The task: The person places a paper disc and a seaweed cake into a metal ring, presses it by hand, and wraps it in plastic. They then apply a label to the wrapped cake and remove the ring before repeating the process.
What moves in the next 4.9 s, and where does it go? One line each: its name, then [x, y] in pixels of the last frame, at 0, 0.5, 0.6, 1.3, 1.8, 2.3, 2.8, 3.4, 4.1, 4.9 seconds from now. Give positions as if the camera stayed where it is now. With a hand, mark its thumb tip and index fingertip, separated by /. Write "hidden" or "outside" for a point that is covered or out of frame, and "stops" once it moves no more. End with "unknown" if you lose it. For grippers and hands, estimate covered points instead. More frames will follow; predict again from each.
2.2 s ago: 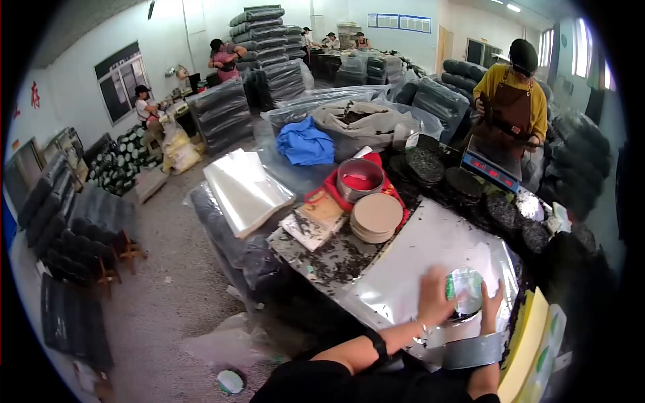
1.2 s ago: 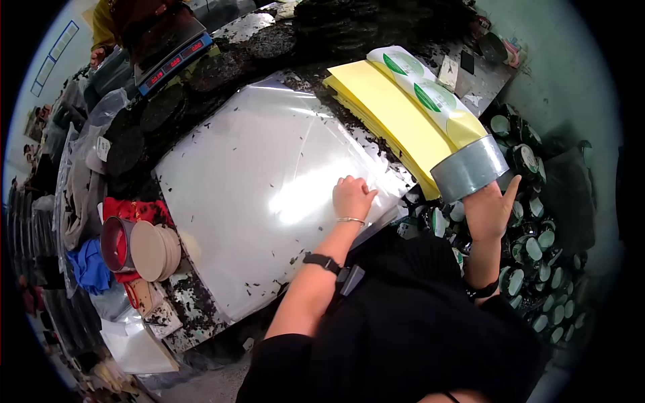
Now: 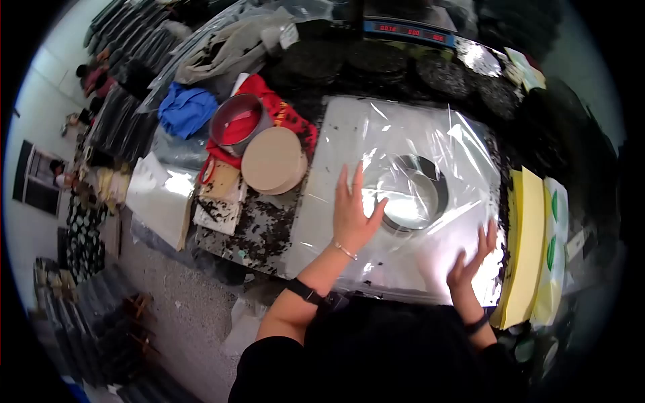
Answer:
metal ring: [412, 193] [412, 193] [412, 193] [412, 193] [412, 193] [417, 186] [419, 170] hidden hidden [423, 189]
brown paper disc: [271, 157] [273, 154] [249, 142] hidden hidden hidden hidden hidden hidden hidden
round seaweed cake: [443, 76] [443, 76] [441, 71] [428, 173] [410, 194] [417, 193] [417, 193] hidden hidden hidden
round seaweed cake: hidden hidden hidden [449, 75] [449, 75] [449, 75] [435, 65] [430, 177] [415, 177] [434, 178]
left hand: [383, 197]/[355, 161] [275, 176]/[262, 158] [256, 158]/[249, 145] [392, 208]/[385, 183] [402, 219]/[405, 166] [419, 175]/[421, 147] [417, 167]/[418, 147] [377, 135]/[399, 127] [418, 209]/[426, 186] [396, 172]/[396, 163]
right hand: [461, 246]/[483, 225] [462, 138]/[461, 127] [449, 87]/[454, 65] [442, 211]/[432, 189] [416, 220]/[413, 171] [425, 165]/[418, 160] [452, 90]/[440, 72] [429, 225]/[415, 196] [419, 203]/[422, 199] [408, 230]/[407, 203]

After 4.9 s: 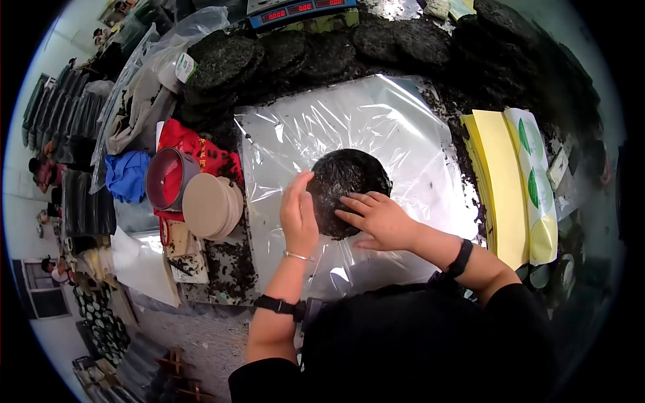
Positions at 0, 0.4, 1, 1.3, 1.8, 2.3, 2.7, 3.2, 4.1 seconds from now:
clear plastic sheet: [350, 189] [350, 189] [350, 189] [350, 189] [350, 189] [350, 189] [350, 189] [356, 192] [348, 166]
round seaweed cake: [348, 191] [334, 204] [342, 213] [367, 207] [353, 201] [356, 202] [354, 206] [351, 205] [347, 212]
left hand: [312, 190]/[311, 177] [277, 183]/[294, 157] [305, 190]/[314, 168] [323, 187]/[317, 166] [300, 182]/[295, 151] [373, 204]/[374, 173] [363, 209]/[369, 178] [382, 208]/[371, 175] [354, 195]/[345, 195]
right hand: [352, 237]/[340, 210] [363, 191]/[365, 198] [371, 230]/[352, 214] [408, 205]/[402, 197] [388, 227]/[358, 221] [372, 235]/[374, 220] [365, 220]/[367, 208] [408, 248]/[406, 255] [381, 233]/[408, 206]

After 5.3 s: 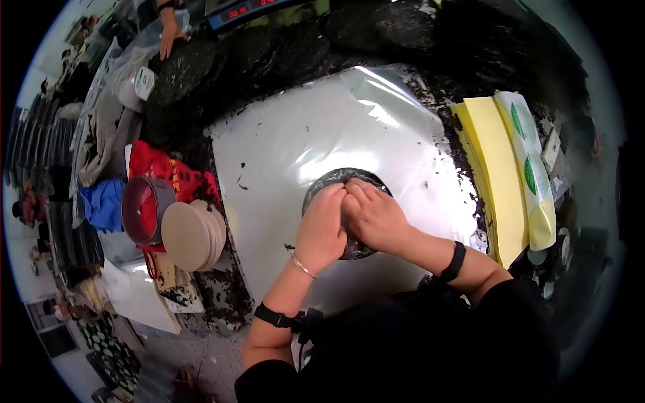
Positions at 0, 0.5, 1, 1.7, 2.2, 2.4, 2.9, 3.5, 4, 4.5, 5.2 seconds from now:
metal ring: [348, 212] [348, 212] [348, 212] [348, 212] [348, 212] [341, 224] [399, 249] [478, 255] [528, 254] [346, 189] [346, 189]
clear plastic sheet: [348, 212] [333, 206] [334, 208] hidden hidden hidden [374, 230] hidden hidden hidden hidden
round seaweed cake: [348, 212] [354, 214] [354, 214] [347, 215] [333, 217] [334, 233] [377, 253] hidden hidden hidden hidden
round green and white label: [536, 174] [543, 176] [561, 166] [347, 219] [330, 221] [328, 241] hidden hidden hidden hidden hidden
clear plastic sheet: hidden hidden hidden hidden hidden hidden hidden [380, 293] [360, 210] [346, 199] [345, 188]
left hand: [338, 220]/[342, 187] [356, 221]/[358, 189] [356, 219]/[359, 191] [369, 232]/[363, 208] [284, 251]/[266, 220] [284, 207]/[298, 188] [461, 294]/[461, 263] [532, 396]/[560, 361] [440, 244]/[431, 243] [453, 238]/[448, 243] [211, 250]/[180, 243]
right hand: [352, 217]/[346, 197] [525, 185]/[532, 173] [567, 176]/[567, 180] [377, 258]/[366, 221] [320, 232]/[308, 194] [321, 291]/[298, 259] [369, 270]/[359, 251] [470, 344]/[449, 357] [501, 284]/[502, 272] [359, 271]/[349, 246] [413, 141]/[409, 119]

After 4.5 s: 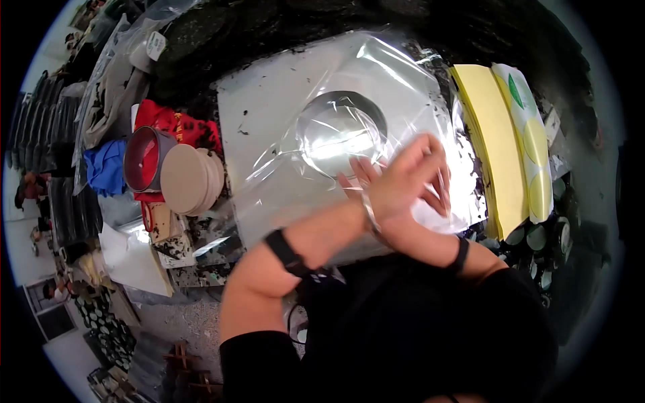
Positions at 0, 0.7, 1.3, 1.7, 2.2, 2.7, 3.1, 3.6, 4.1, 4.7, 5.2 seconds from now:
metal ring: [342, 133] [342, 133] [342, 133] [342, 133] [342, 133] [342, 133] [339, 120] [337, 115] hidden hidden hidden
clear plastic sheet: [343, 146] [344, 146] [344, 146] [344, 146] [344, 146] [344, 142] [338, 128] [325, 115] [339, 125] stops
brown paper disc: [184, 177] [184, 176] [182, 179] [218, 157] hidden hidden hidden hidden hidden hidden hidden
round seaweed cake: hidden outside outside [478, 33] [338, 126] [344, 133] [344, 129] [344, 129] hidden hidden hidden
round seaweed cake: hidden outside outside outside outside outside outside outside [341, 109] [343, 118] [340, 124]
left hand: [444, 153]/[441, 163] [207, 191]/[177, 184] [199, 201]/[190, 192] [243, 192]/[240, 168] [334, 167]/[303, 135] [342, 164]/[324, 109] [335, 105]/[333, 78] [329, 102]/[324, 86] [222, 120]/[237, 96] [362, 133]/[368, 100] [345, 152]/[351, 120]
right hand: [353, 207]/[343, 178] [402, 74]/[398, 54] outside [497, 95]/[496, 70] [365, 168]/[352, 147] [359, 164]/[339, 109] [348, 95]/[337, 74] [345, 12]/outside [368, 159]/[337, 134] [367, 139]/[368, 130] [355, 138]/[354, 132]

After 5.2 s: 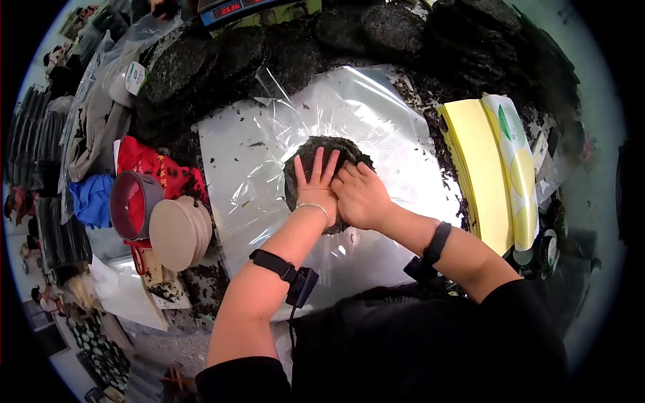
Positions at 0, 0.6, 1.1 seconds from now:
left hand: [333, 205]/[338, 170] [364, 190]/[352, 151] [365, 186]/[348, 155]
right hand: [342, 194]/[342, 187] [352, 105]/[374, 78] [412, 167]/[432, 150]

